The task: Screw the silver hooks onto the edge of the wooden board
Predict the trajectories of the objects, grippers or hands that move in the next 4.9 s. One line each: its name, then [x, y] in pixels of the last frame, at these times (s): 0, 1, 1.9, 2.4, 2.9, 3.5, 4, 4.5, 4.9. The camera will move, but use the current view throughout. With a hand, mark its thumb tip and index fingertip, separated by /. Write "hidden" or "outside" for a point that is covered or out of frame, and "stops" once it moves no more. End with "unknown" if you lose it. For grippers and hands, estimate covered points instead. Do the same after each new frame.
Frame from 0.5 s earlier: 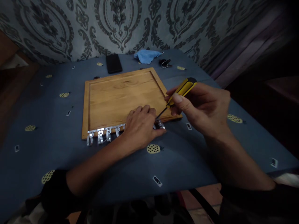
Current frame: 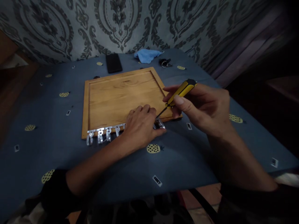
yellow and black screwdriver: [178, 95] [184, 97] [184, 99] [183, 98] [180, 97] [181, 96] [179, 96] [179, 92] [175, 90]
left hand: [164, 129]/[153, 119] [164, 129]/[153, 119] [164, 128]/[153, 120] [164, 128]/[153, 119] [164, 129]/[153, 119] [164, 129]/[154, 118] [164, 129]/[153, 120] [173, 106]/[161, 99] [180, 93]/[176, 98]
right hand: [170, 97]/[163, 91] [174, 98]/[165, 89] [168, 106]/[167, 94] [170, 105]/[171, 104] [162, 104]/[171, 104] [160, 102]/[178, 104] [162, 104]/[167, 98] [164, 105]/[165, 82] [164, 108]/[165, 74]

